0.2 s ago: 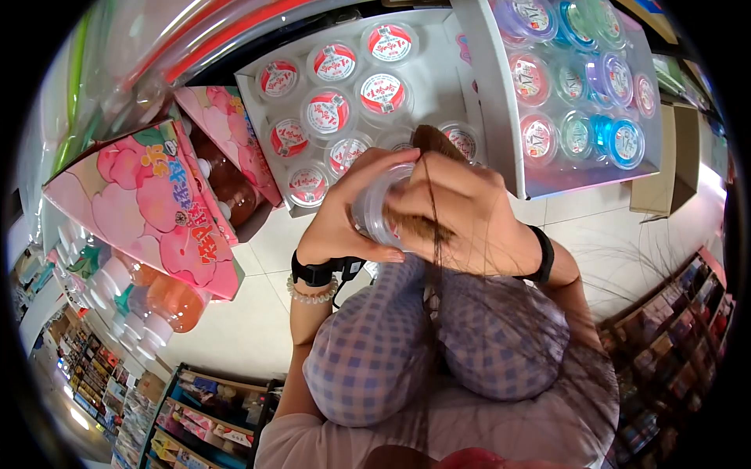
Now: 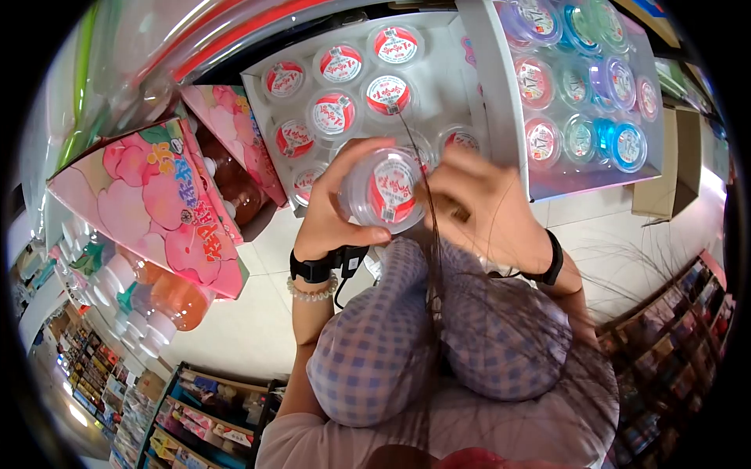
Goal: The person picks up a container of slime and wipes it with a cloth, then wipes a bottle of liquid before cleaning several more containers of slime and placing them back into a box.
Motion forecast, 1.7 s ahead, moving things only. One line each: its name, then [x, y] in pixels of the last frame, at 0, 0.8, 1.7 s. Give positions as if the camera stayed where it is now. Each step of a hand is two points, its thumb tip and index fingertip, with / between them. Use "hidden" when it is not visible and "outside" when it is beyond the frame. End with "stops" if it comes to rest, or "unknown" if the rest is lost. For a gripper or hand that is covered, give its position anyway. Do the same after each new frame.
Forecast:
clear slime container with red and white label: [385, 191] [389, 163] [445, 97]
left hand: [396, 240]/[391, 140] [356, 193]/[360, 111] [412, 83]/[388, 42]
right hand: [432, 209]/[438, 194] [439, 160]/[446, 153] [434, 180]/[439, 166]

